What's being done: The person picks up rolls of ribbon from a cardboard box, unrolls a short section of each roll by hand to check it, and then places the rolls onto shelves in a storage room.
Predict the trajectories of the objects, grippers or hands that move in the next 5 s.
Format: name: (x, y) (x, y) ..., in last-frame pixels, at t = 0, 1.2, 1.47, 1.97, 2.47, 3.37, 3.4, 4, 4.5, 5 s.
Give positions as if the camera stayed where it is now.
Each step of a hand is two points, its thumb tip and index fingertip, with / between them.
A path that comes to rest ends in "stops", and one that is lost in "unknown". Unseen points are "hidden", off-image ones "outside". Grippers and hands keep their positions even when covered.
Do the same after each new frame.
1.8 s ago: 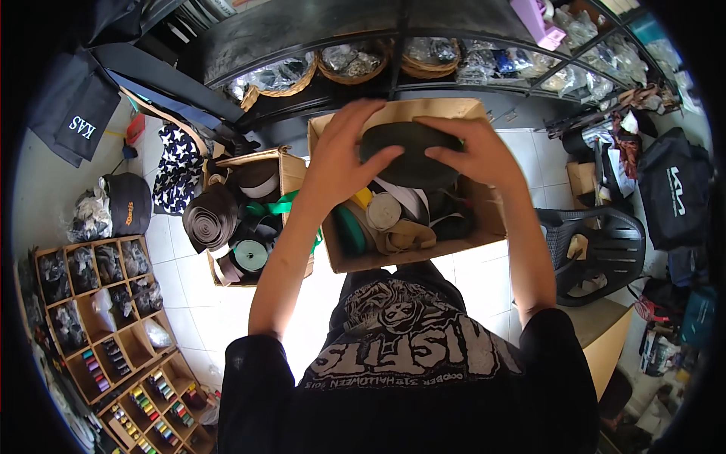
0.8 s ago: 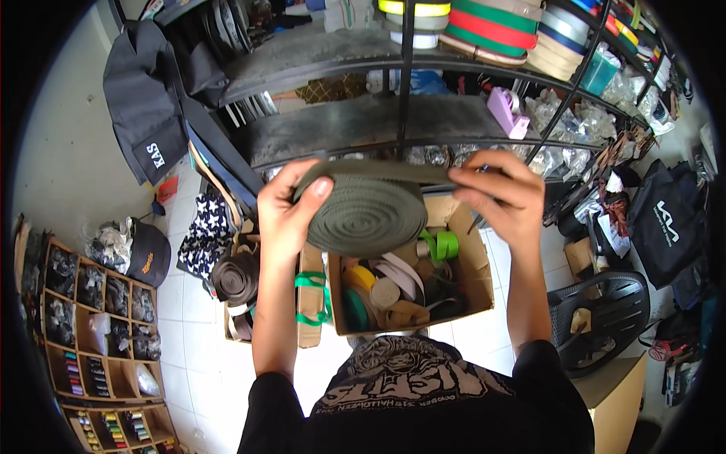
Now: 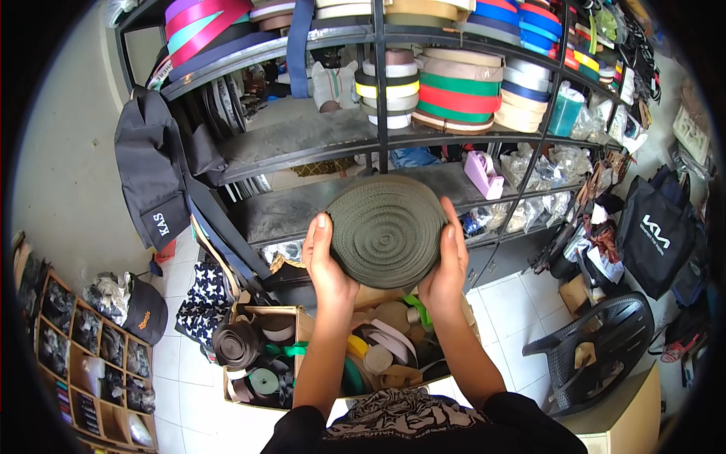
dark olive green webbing roll: (383, 233) (384, 243) (387, 240) (384, 227) (342, 133) hidden hidden hidden hidden hidden
left hand: (321, 216)/(339, 206) (335, 207)/(350, 210) (326, 202)/(345, 201) (322, 201)/(345, 193) (307, 154)/(303, 134) (351, 194)/(340, 186) (355, 216)/(345, 209) (370, 364)/(362, 353) (360, 360)/(357, 347) (366, 352)/(368, 351)
right hand: (454, 225)/(440, 199) (426, 239)/(425, 205) (422, 246)/(431, 200) (402, 285)/(432, 197) (352, 148)/(367, 130) (424, 294)/(426, 289) (421, 310)/(423, 307) (403, 328)/(408, 330) (393, 325)/(401, 330) (398, 323)/(408, 323)

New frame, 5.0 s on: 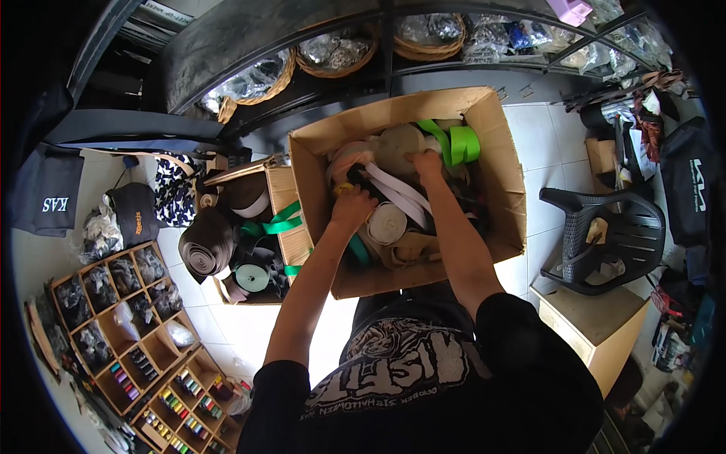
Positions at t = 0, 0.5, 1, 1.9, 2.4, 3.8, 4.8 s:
small beige webbing roll: (400, 149) (425, 126) hidden hidden hidden hidden hidden
left hand: (365, 205)/(368, 201) (384, 161)/(384, 143) unknown
right hand: (405, 154)/(418, 153) (459, 149)/(464, 127) (470, 124)/(452, 103) (486, 177)/(475, 174) (422, 142)/(421, 137) unknown

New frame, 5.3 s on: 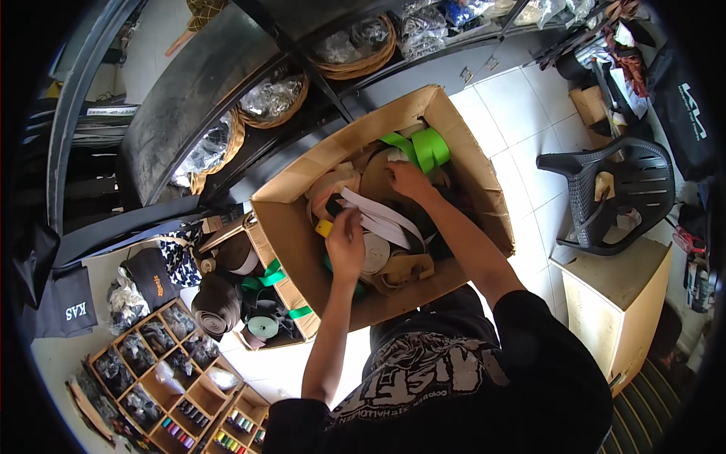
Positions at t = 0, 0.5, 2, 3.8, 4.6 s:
large tan webbing roll: (386, 186) (396, 190) (318, 241) hidden hidden
left hand: (358, 218)/(359, 208) (384, 173)/(375, 150) (311, 251)/(294, 220) unknown
right hand: (391, 174)/(389, 168) (455, 227)/(449, 214) (356, 235)/(338, 198) unknown

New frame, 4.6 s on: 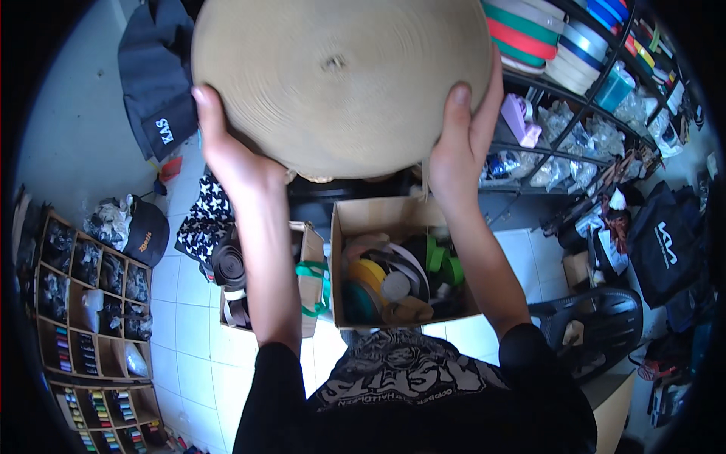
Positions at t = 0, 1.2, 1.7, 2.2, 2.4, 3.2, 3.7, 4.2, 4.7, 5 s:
large tan webbing roll: (338, 66) (415, 154) (411, 166) (381, 165) (347, 129) (350, 121) (316, 104) (298, 122) (249, 67) (239, 91)
left hand: (203, 90)/(229, 63) (339, 175)/(333, 153) (294, 154)/(310, 128) (267, 113)/(288, 108) (218, 115)/(243, 101) (264, 67)/(283, 77) (198, 79)/(222, 76) (221, 76)/(234, 80) (151, 43)/(165, 46) (144, 60)/(149, 60)
right hand: (458, 91)/(487, 49) (437, 108)/(395, 55) (421, 107)/(378, 52) (410, 107)/(396, 67) (455, 138)/(458, 98) (449, 148)/(445, 120) (407, 178)/(399, 159) (420, 261)/(416, 258) (414, 268)/(408, 266) (442, 254)/(438, 253)

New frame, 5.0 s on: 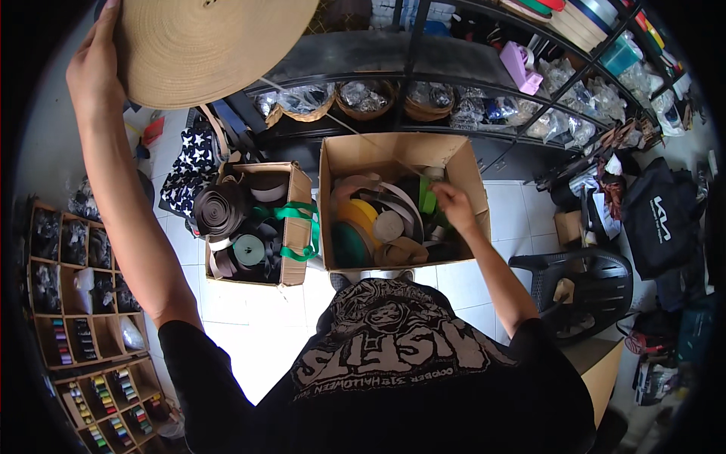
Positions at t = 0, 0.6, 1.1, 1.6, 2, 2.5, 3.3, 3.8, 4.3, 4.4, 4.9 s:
large tan webbing roll: (210, 23) (271, 99) (387, 198) (343, 176) (384, 153) (388, 158) (344, 94) (352, 122) (399, 180) (398, 184) (392, 203)
right hand: (434, 191)/(429, 190) (577, 6)/outside outside (395, 171)/(371, 172) (452, 171)/(425, 159) (455, 178)/(433, 169) (410, 224)/(402, 217) (456, 188)/(447, 179) (354, 61)/(348, 58) (361, 82)/(348, 80) (412, 190)/(396, 192)

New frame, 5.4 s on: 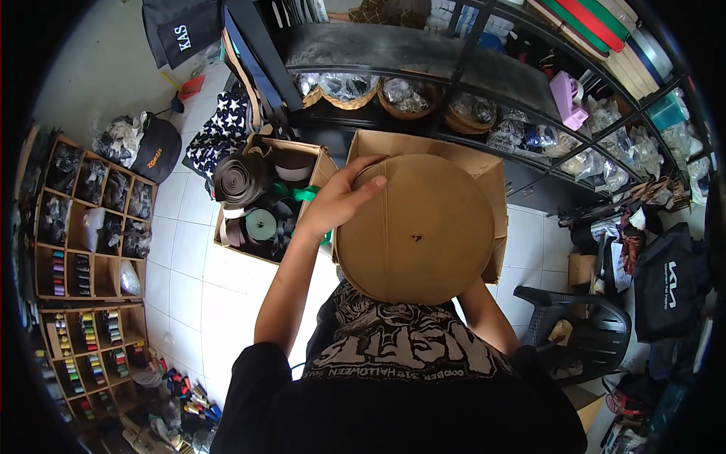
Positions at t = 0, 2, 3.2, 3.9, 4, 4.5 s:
large tan webbing roll: (415, 230) (395, 190) hidden hidden hidden hidden
left hand: (382, 178)/(385, 162) (344, 144)/(352, 149) unknown
right hand: (436, 222)/(419, 217) (458, 216)/(417, 206) unknown

